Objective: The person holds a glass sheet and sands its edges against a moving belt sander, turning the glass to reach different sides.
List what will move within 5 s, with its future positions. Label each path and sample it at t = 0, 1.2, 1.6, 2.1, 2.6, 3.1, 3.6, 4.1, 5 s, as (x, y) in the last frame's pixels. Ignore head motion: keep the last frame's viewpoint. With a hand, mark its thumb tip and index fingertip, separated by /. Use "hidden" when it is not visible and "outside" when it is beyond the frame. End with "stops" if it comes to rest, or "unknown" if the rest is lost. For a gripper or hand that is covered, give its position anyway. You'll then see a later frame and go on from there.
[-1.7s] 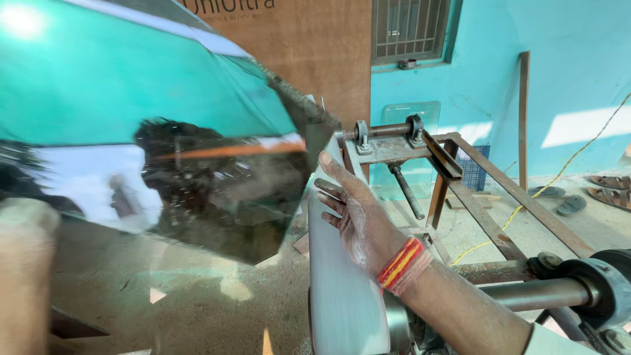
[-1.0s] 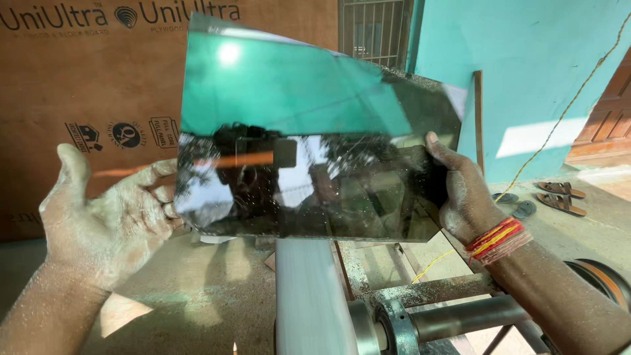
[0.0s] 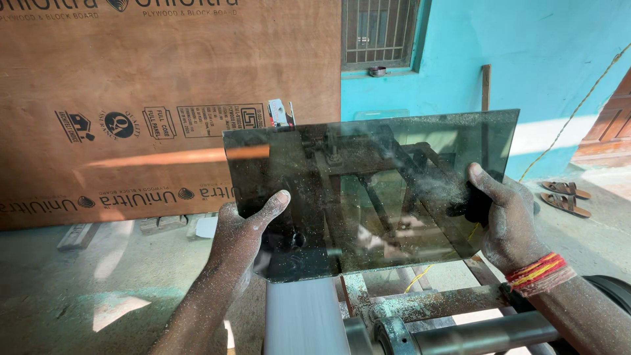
dark tinted glass sheet: (367, 194) (329, 104) (298, 97) (330, 145) (380, 184) (379, 187) (371, 189) (365, 190) (361, 189)
left hand: (284, 195)/(279, 192) (226, 152)/(217, 154) (215, 142)/(234, 164) (239, 170)/(209, 160) (282, 184)/(277, 185) (290, 190)/(286, 192) (296, 195)/(283, 191) (291, 197)/(271, 190) (288, 197)/(268, 191)
right hand: (476, 163)/(462, 176) (394, 162)/(394, 175) (309, 267)/(305, 256) (566, 110)/(545, 114) (476, 162)/(477, 175) (469, 162)/(468, 182) (457, 165)/(460, 186) (449, 170)/(455, 192) (441, 169)/(448, 190)

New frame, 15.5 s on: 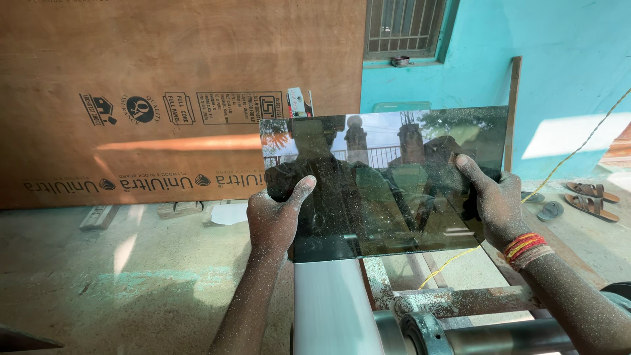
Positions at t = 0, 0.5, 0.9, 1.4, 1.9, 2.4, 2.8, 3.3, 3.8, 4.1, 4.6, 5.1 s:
left hand: (313, 181)/(296, 181) (313, 181)/(299, 191) (313, 184)/(299, 185) (308, 184)/(291, 179) (305, 186)/(287, 180) (303, 186)/(284, 176) (307, 183)/(291, 181) (314, 182)/(301, 196) (315, 182)/(302, 193) stops
right hand: (461, 161)/(468, 187) (462, 161)/(466, 184) (470, 163)/(471, 182) (469, 161)/(473, 174) (466, 160)/(464, 183) (467, 163)/(467, 180) (464, 161)/(463, 180) (463, 160)/(470, 186) stops

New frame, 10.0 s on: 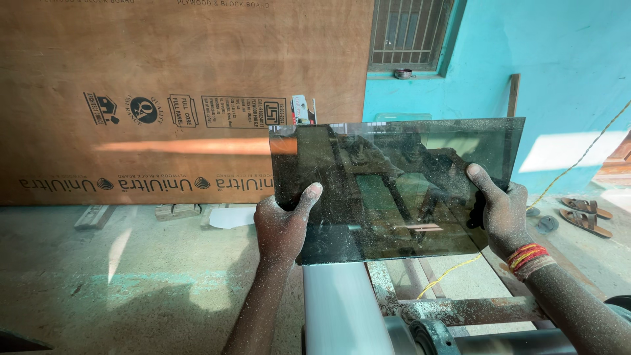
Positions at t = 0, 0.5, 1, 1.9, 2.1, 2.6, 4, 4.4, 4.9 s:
dark tinted glass sheet: (393, 190) (388, 190) (367, 191) (308, 192) (306, 194) (315, 198) (294, 201) (264, 204) (242, 205)
left hand: (319, 188)/(308, 196) (314, 188)/(301, 194) (289, 192)/(275, 194) (230, 193)/(218, 208) (227, 189)/(211, 200) (238, 185)/(225, 205) (216, 193)/(208, 211) (185, 194)/(178, 213) (162, 198)/(154, 212)
right hand: (473, 168)/(473, 196) (468, 169)/(471, 194) (449, 170)/(444, 184) (395, 182)/(396, 195) (394, 185)/(393, 198) (405, 192)/(401, 209) (388, 192)/(381, 206) (361, 194)/(357, 206) (343, 193)/(339, 207)

